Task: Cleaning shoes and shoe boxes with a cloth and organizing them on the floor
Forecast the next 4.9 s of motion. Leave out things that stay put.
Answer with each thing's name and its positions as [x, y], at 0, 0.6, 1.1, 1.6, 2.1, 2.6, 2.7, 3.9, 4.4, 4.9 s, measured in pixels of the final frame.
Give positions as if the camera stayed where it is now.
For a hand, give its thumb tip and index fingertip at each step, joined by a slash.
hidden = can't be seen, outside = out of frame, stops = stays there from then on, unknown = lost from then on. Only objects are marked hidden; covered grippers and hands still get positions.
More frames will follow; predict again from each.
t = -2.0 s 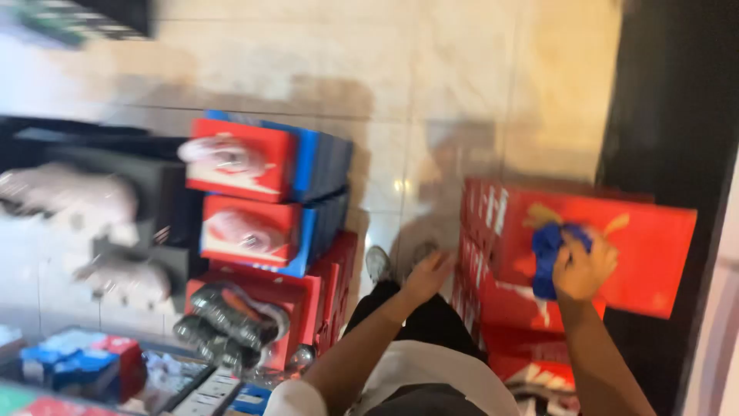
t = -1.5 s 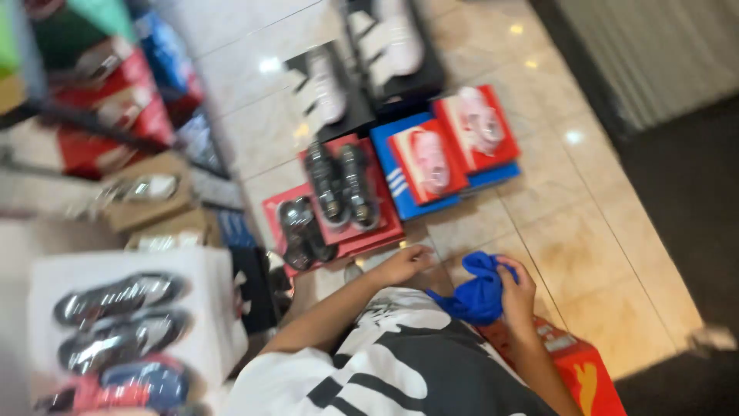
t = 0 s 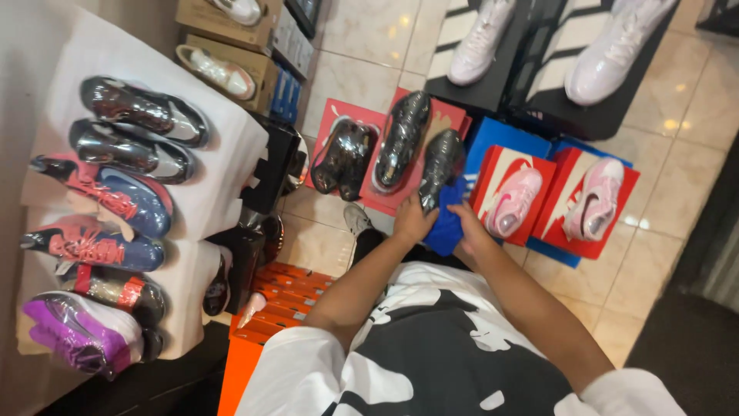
blue cloth: [447, 220] [413, 246] [360, 258] [320, 264] [350, 269] [356, 274] [360, 280] [383, 307] [309, 290] [329, 273]
plastic-wrapped black sneaker with orange stripe: [439, 169] [335, 241] [315, 273] [334, 333] [330, 328] [297, 327] [312, 319] [289, 329] [274, 369] [273, 354]
left hand: [439, 212]/[416, 190] [304, 225]/[343, 219] [281, 242]/[332, 222] [334, 292]/[362, 243] [342, 319]/[343, 267] [277, 327]/[292, 245] [310, 313]/[306, 252] [260, 326]/[279, 261] [286, 355]/[306, 287] [274, 341]/[275, 270]
right hand: [448, 205]/[453, 194] [385, 284]/[413, 250] [342, 293]/[355, 263] [337, 310]/[364, 289] [328, 332]/[341, 306] [362, 314]/[377, 269] [356, 321]/[371, 281] [380, 281]/[372, 251] [300, 341]/[307, 322] [328, 332]/[350, 289]

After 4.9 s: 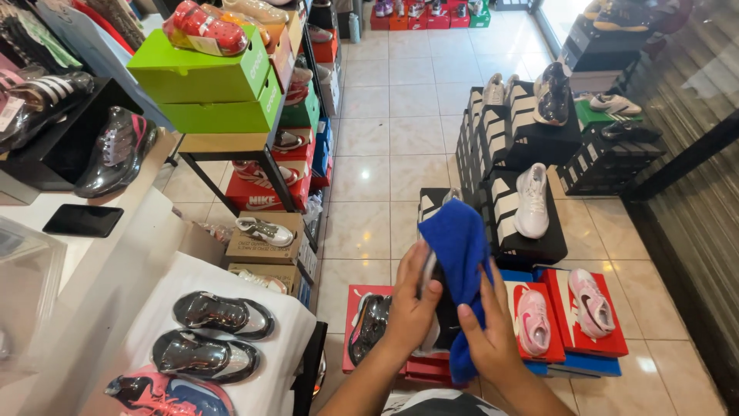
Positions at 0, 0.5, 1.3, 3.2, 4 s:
blue cloth: [460, 254] [466, 246] [537, 290] [577, 229] [491, 342]
plastic-wrapped black sneaker with orange stripe: [439, 295] [443, 286] [466, 255] [482, 319] [478, 266]
left hand: [440, 281]/[428, 242] [412, 275]/[421, 246] [476, 299]/[458, 263] [462, 345]/[470, 293] [469, 311]/[446, 254]
right hand: [463, 309]/[476, 267] [473, 262]/[456, 237] [505, 350]/[498, 301] [548, 273]/[554, 237] [520, 294]/[517, 266]

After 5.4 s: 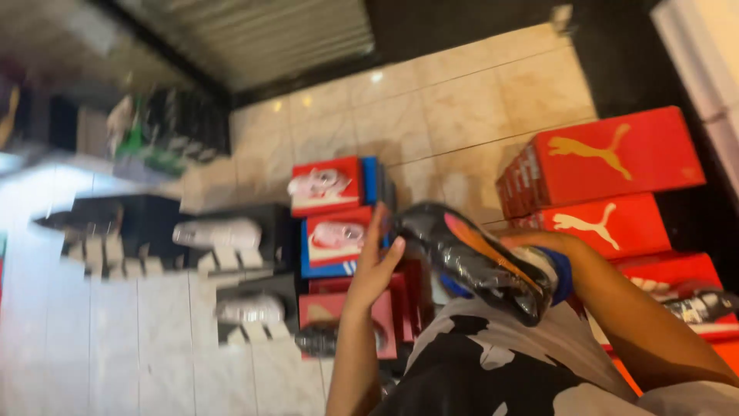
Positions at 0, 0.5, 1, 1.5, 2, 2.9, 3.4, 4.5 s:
blue cloth: [557, 275] [687, 291] [639, 262] [692, 224] outside outside [701, 126] [498, 64]
plastic-wrapped black sneaker with orange stripe: [476, 261] [718, 199] outside outside outside outside outside hidden
left hand: [405, 236]/[386, 205] [547, 211]/[546, 202] [638, 177]/[626, 175] [648, 199]/[637, 195] [691, 193]/[680, 195] outside [699, 47]/[695, 53] [511, 113]/[512, 116]
right hand: [514, 238]/[497, 242] [671, 296]/[667, 235] [682, 258]/[660, 253] [702, 206]/[707, 221] outside outside outside [522, 114]/[495, 112]

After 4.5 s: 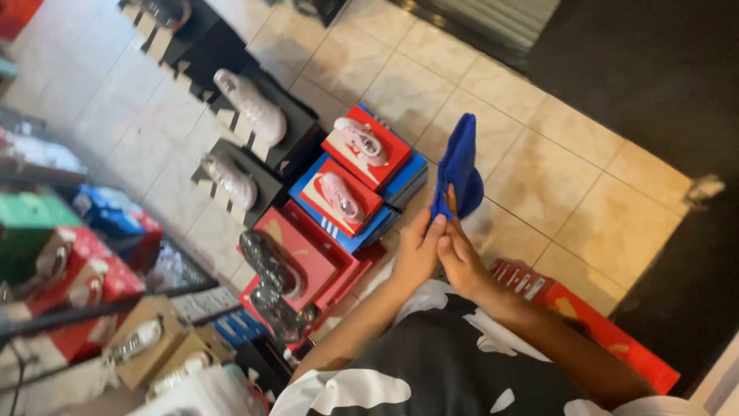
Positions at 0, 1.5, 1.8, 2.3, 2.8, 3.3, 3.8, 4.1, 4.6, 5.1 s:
blue cloth: [460, 171] [316, 348] [257, 268] [263, 218] [301, 203] [293, 242] [320, 251] [344, 227] [351, 191] [337, 207]
plastic-wrapped black sneaker with orange stripe: [269, 262] [269, 262] [269, 262] [269, 262] [269, 262] [269, 262] [269, 262] [269, 262] [247, 196] [258, 196]
left hand: [443, 224]/[448, 227] [150, 391]/[175, 340] [214, 237]/[195, 230] [243, 261]/[178, 203] [246, 276]/[275, 236] [281, 258]/[306, 234] [303, 246]/[326, 241] [308, 237]/[331, 234] [306, 204]/[297, 211] [312, 209]/[293, 216]
right hand: [444, 234]/[431, 213] [372, 216]/[363, 205] [216, 207]/[225, 173] [294, 202]/[290, 172] [311, 154]/[313, 150] [319, 282]/[285, 252] [346, 263]/[318, 241] [348, 243]/[350, 226] [352, 205]/[355, 189] [332, 215]/[339, 204]

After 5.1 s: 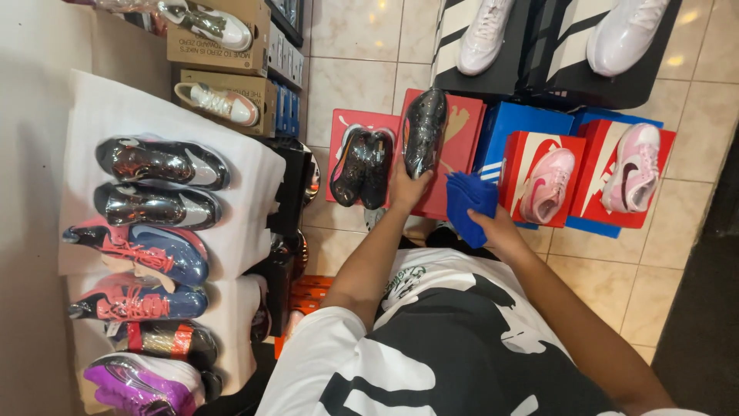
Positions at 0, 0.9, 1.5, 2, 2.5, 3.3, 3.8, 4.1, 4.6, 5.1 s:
blue cloth: [470, 205] [426, 276] [473, 270] [446, 336] [487, 217] [437, 361] [469, 284] [466, 259] [443, 286] [509, 224]
plastic-wrapped black sneaker with orange stripe: [424, 132] [378, 290] [414, 358] [430, 324] [431, 317] [296, 286] [387, 292] [393, 281] [349, 233] [389, 201]
left hand: [433, 172]/[402, 154] [361, 270]/[371, 225] [425, 350]/[384, 259] [455, 363]/[390, 318] [451, 391]/[361, 334] [369, 398]/[259, 375] outside/[301, 342] outside/[344, 353] [392, 383]/[315, 293] [474, 345]/[370, 281]
right hand: [462, 211]/[470, 200] [415, 329]/[431, 284] [442, 331]/[462, 287] [467, 372]/[476, 334] [498, 278]/[489, 239] [451, 406]/[442, 374] [475, 311]/[438, 275] [450, 312]/[459, 271] [503, 250]/[465, 250] [497, 274]/[505, 248]

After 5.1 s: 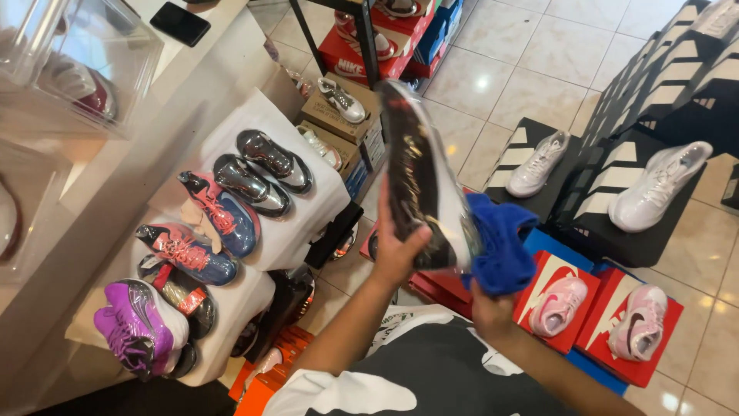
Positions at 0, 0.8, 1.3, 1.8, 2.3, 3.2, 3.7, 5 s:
blue cloth: [500, 244] [426, 242] [264, 272] [216, 258] [435, 249] [492, 193] [504, 195] [494, 196]
plastic-wrapped black sneaker with orange stripe: [421, 176] [356, 233] [200, 231] [207, 224] [193, 233] [193, 233] [193, 233] hidden
red Puma shoe box with gold logo: [447, 277] [447, 277] [447, 277] [447, 277] [447, 277] [465, 166] [465, 181] [475, 159]
left hand: [425, 230]/[386, 172] [326, 299]/[301, 257] [196, 258]/[153, 245] [189, 246]/[151, 234] [366, 236]/[369, 225] [443, 234]/[437, 225] [442, 235]/[438, 225] [440, 224]/[439, 213]
right hand: [475, 283]/[489, 261] [442, 259]/[438, 229] [264, 281]/[266, 272] [208, 274]/[217, 266] [425, 251]/[437, 247] [480, 204]/[495, 191] [504, 188]/[510, 200] [479, 208]/[504, 195]

